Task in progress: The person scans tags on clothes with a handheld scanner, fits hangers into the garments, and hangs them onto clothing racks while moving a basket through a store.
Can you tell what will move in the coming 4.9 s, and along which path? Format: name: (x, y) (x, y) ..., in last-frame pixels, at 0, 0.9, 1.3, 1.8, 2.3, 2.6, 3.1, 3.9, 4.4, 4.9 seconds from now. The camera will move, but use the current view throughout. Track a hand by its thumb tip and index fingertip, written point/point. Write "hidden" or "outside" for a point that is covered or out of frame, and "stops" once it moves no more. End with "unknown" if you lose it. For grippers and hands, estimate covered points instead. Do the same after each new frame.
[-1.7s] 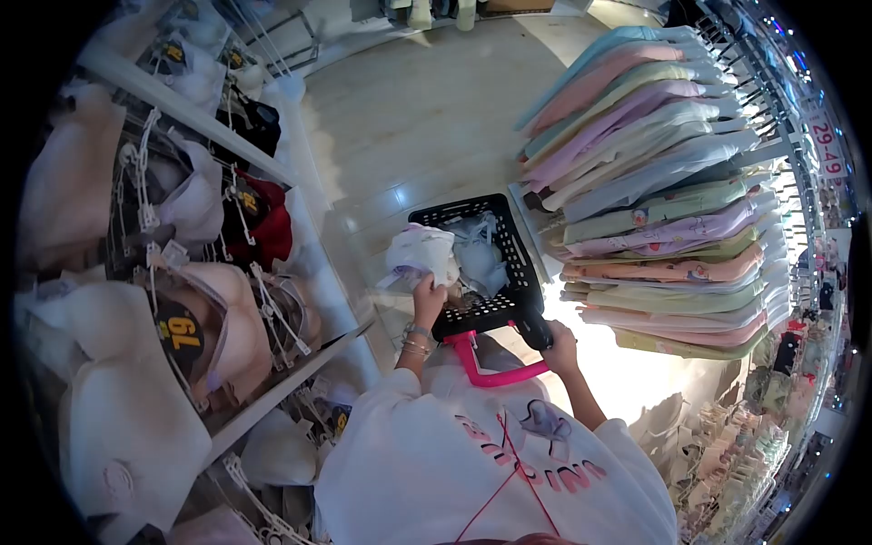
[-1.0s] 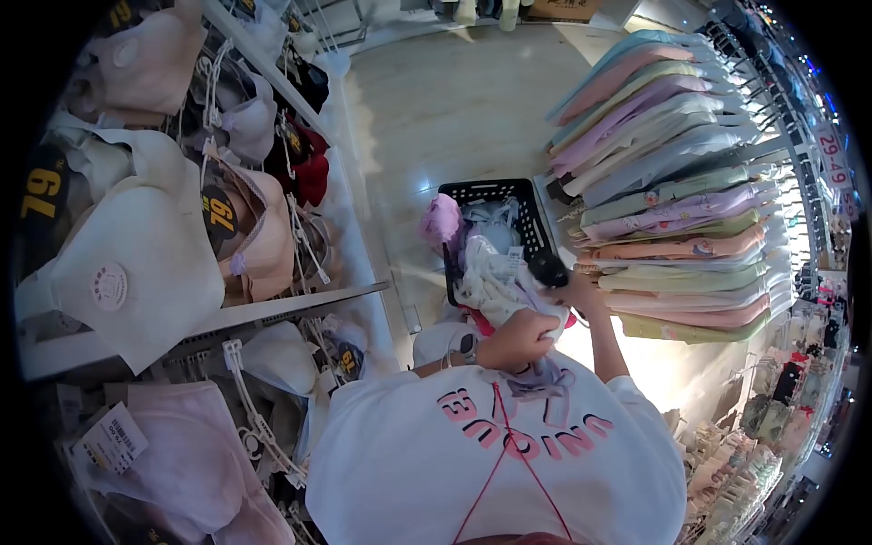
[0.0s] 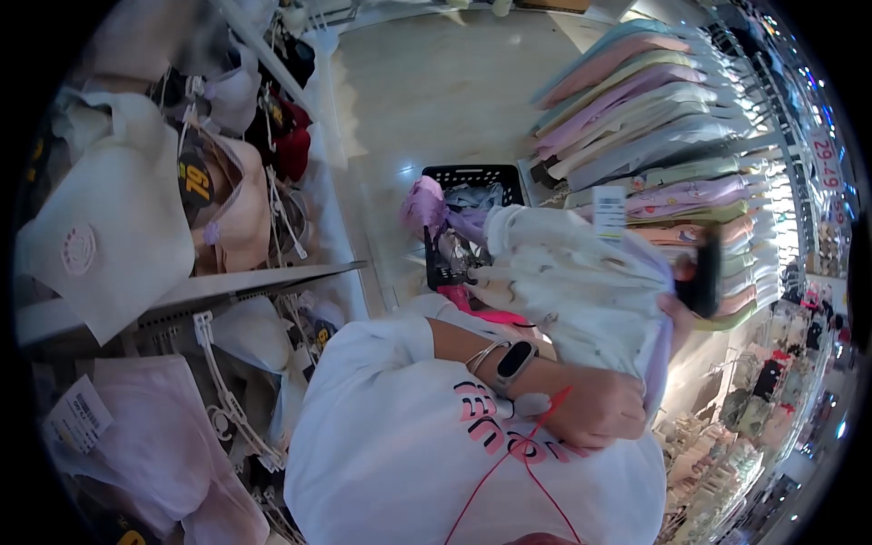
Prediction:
black handheld barcode scanner: (700, 272) (797, 329) (666, 242) (639, 262) (628, 264) (616, 252) (611, 248) (608, 249) (592, 228) (556, 238)
white printed top with purple collar: (579, 286) (656, 313) (569, 288) (551, 273) (535, 270) (531, 261) (543, 261) (575, 251) (593, 273) (529, 254)
left hand: (608, 444)/(616, 432) (531, 249)/(527, 251) (590, 285)/(598, 250) (529, 254)/(534, 235) (518, 276)/(523, 256) (513, 241)/(507, 237) (519, 249)/(532, 246) (577, 227)/(602, 204) (597, 227)/(616, 200) (508, 248)/(511, 234)
right hand: (660, 296)/(678, 269) (730, 318)/(747, 300) (630, 262)/(645, 242) (603, 286)/(616, 263) (598, 286)/(606, 277) (598, 269)/(605, 259) (589, 265)/(603, 248) (581, 247)/(611, 246) (566, 239)/(592, 240) (545, 266)/(561, 253)

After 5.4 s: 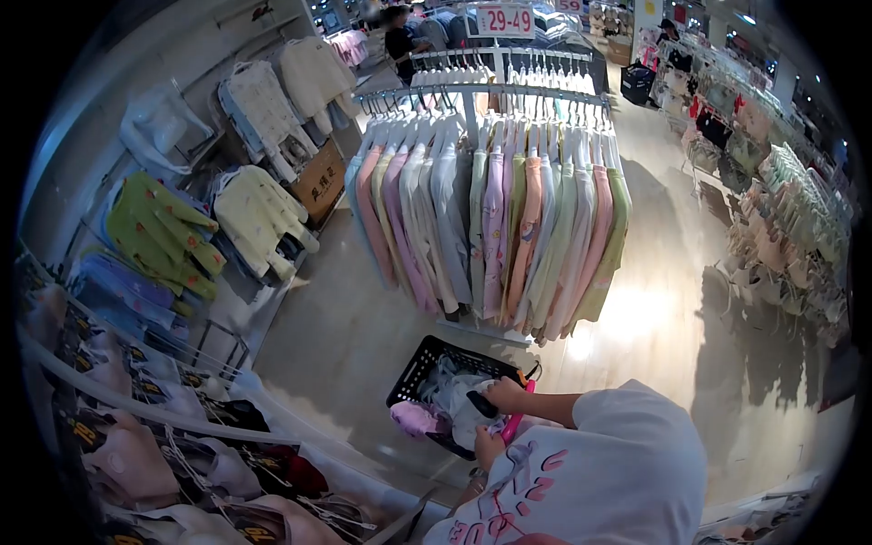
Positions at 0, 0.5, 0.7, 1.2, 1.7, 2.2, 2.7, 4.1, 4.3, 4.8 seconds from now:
black shopping basket with pink handle: (456, 392) (474, 403) (490, 402) (544, 394) (549, 399) (512, 396) (469, 373) (403, 265) (391, 263) (338, 247)
black handheld barcode scanner: (482, 403) (508, 423) (509, 431) (517, 448) (523, 445) (512, 439) (501, 389) (391, 300) (376, 301) (359, 275)
white printed top with purple collar: (466, 409) (489, 424) (495, 416) (531, 417) (533, 417) (511, 413) (477, 393) (390, 293) (378, 291) (350, 284)
left hand: (495, 433)/(487, 429) (516, 451)/(510, 444) (512, 458)/(507, 452) (495, 456)/(488, 453) (487, 456)/(481, 453) (488, 450)/(481, 449) (496, 415)/(489, 414) (388, 319)/(385, 320) (373, 314)/(369, 316) (351, 288)/(348, 288)
right hand: (497, 404)/(490, 396) (525, 428)/(517, 417) (525, 438)/(520, 426) (521, 469)/(529, 447) (531, 464)/(534, 449) (526, 453)/(525, 436) (514, 405)/(508, 387) (411, 306)/(401, 295) (394, 306)/(385, 293) (369, 285)/(366, 275)

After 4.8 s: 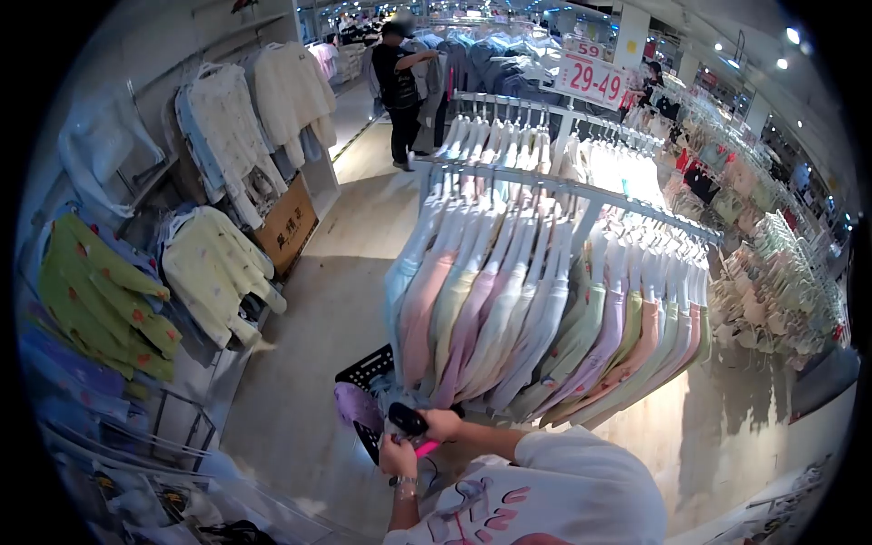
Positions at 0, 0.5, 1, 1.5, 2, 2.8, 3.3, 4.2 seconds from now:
black shopping basket with pink handle: (388, 399) (372, 359) (385, 336) (392, 322) (386, 322) (385, 316) (380, 331) (372, 383)
black handheld barcode scanner: (407, 418) (370, 370) (352, 334) (361, 307) (371, 293) (368, 298) (351, 325) (358, 387)
white printed top with purple collar: (398, 433) (352, 367) (362, 320) (359, 299) (350, 292) (361, 307) (352, 331) (337, 377)
left hand: (402, 440)/(395, 437) (358, 383)/(355, 383) (337, 339)/(335, 338) (345, 321)/(342, 320) (357, 313)/(355, 309) (351, 319)/(351, 313) (338, 339)/(337, 335) (328, 409)/(328, 402)
right hand: (426, 434)/(416, 417) (382, 387)/(379, 371) (357, 349)/(359, 339) (357, 325)/(368, 312) (372, 307)/(376, 295) (371, 315)/(374, 304) (355, 344)/(358, 335) (357, 403)/(366, 388)

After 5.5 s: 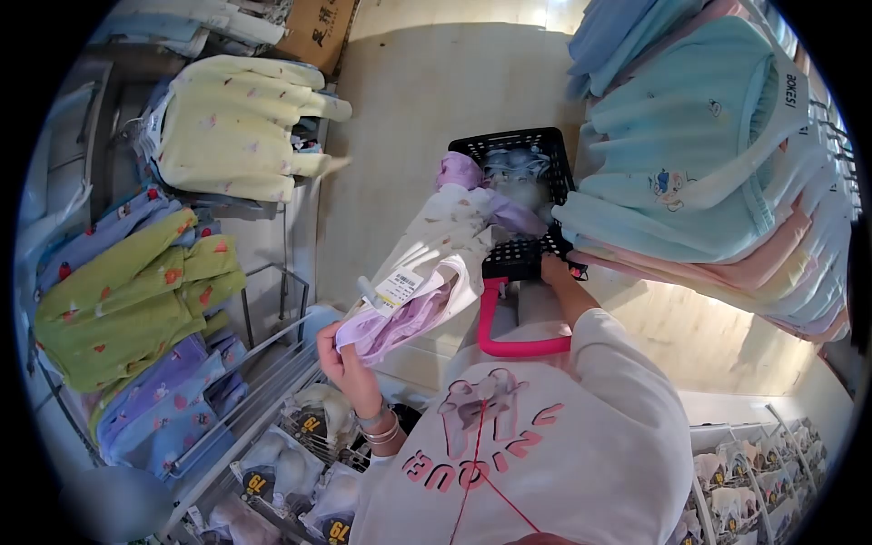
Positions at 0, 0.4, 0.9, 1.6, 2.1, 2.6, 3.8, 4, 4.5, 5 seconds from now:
white printed top with purple collar: (429, 266) (434, 267) (436, 289) (523, 263) (550, 265) (454, 386) (506, 322) (523, 322) (594, 376) (617, 371)
white plastic hanger: (786, 98) (786, 98) (786, 98) (786, 98) (786, 98) (794, 87) (775, 210) (742, 282) (790, 408) hidden
left hand: (345, 333)/(346, 327) (362, 325)/(366, 321) (389, 308)/(389, 293) (375, 205)/(389, 191) (443, 188)/(459, 184) (407, 318)/(397, 331) (456, 229)/(453, 218) (489, 231)/(495, 212) (636, 260)/(647, 228) (646, 247)/(667, 218)
right hand: (546, 269)/(546, 259) (551, 272)/(557, 262) (462, 279)/(465, 234) (639, 231)/(634, 197) (647, 290)/(658, 231) unknown

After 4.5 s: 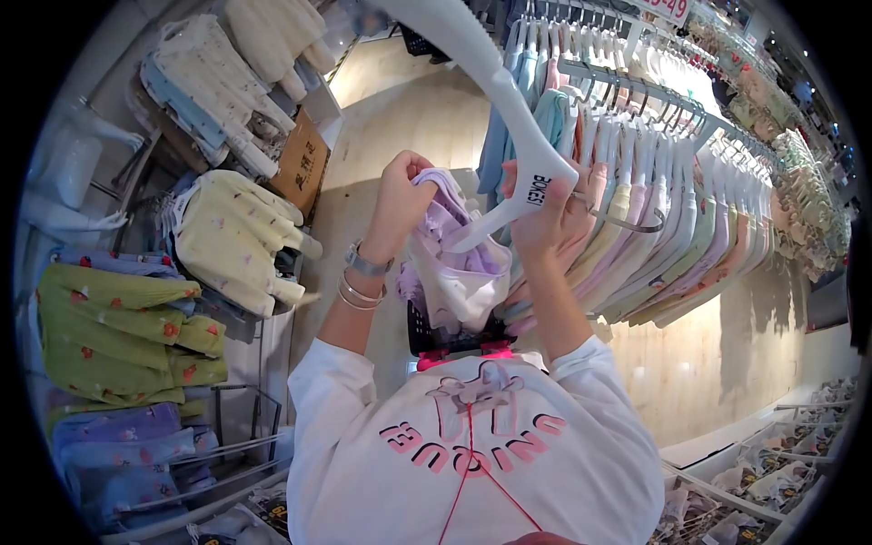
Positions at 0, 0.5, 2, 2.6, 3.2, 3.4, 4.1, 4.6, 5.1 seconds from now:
white printed top with purple collar: (456, 259) (467, 252) (467, 264) (449, 290) (450, 284) (448, 286) (451, 254) (475, 216) (484, 249)
white plastic hanger: (535, 180) (579, 170) (504, 222) (466, 264) (495, 257) (489, 250) (483, 180) (544, 104) (518, 170)
left hand: (432, 180)/(431, 170) (431, 173)/(432, 161) (369, 191)/(371, 187) (418, 220)/(422, 207) (369, 236)/(380, 226) (378, 236)/(384, 228) (390, 210)/(369, 186) (389, 251)/(379, 243) (405, 229)/(368, 197)
right hand: (563, 178)/(547, 154) (620, 187)/(597, 150) (498, 232)/(512, 215) (479, 286)/(477, 275) (507, 269)/(513, 266) (500, 261)/(510, 252) (468, 193)/(485, 180) (511, 104)/(530, 104) (506, 191)/(509, 162)

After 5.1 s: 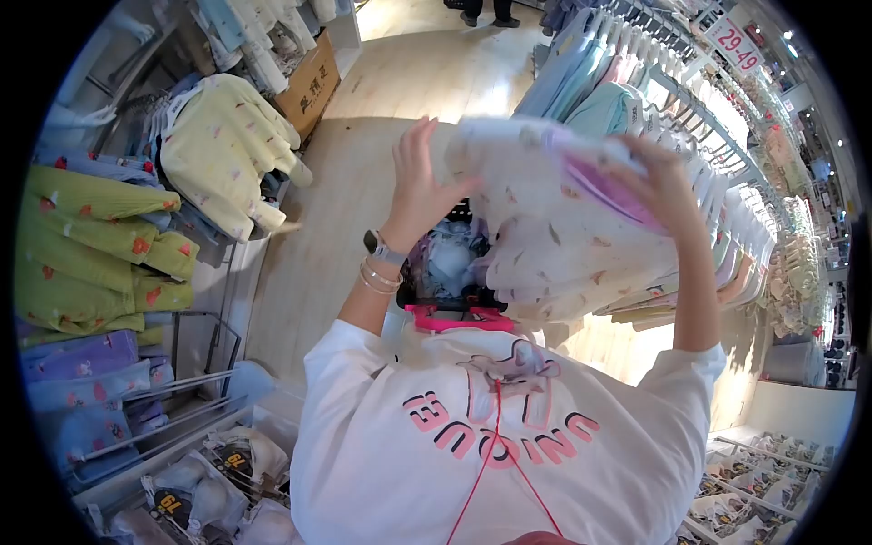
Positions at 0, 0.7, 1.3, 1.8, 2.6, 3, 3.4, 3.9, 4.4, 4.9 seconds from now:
black shopping basket with pink handle: (454, 266) (454, 266) (454, 266) (454, 266) (454, 266) (454, 266) (452, 280) (457, 261) (451, 250) (454, 247)
white printed top with purple collar: (565, 218) (533, 303) (533, 324) (541, 303) (552, 262) (547, 254) (556, 223) (579, 178) (567, 183) (554, 176)
white plastic hanger: (606, 153) (520, 334) (534, 341) (543, 319) (576, 263) (596, 215) (596, 170) (659, 126) (635, 110) (617, 118)
left hand: (475, 172)/(445, 126) (544, 320)/(542, 327) (531, 286)/(532, 293) (491, 291)/(491, 296) (471, 213)/(456, 203) (486, 234)/(475, 179) (478, 328)/(472, 317) (474, 330)/(464, 318) stops
right hand: (610, 170)/(613, 144) (536, 363)/(515, 348) (536, 372)/(518, 350) (541, 345)/(534, 318) (616, 278)/(641, 261) (626, 262)/(643, 257) (625, 240)/(639, 240) (653, 204)/(652, 203) (613, 160)/(615, 159) (561, 186)/(603, 176)

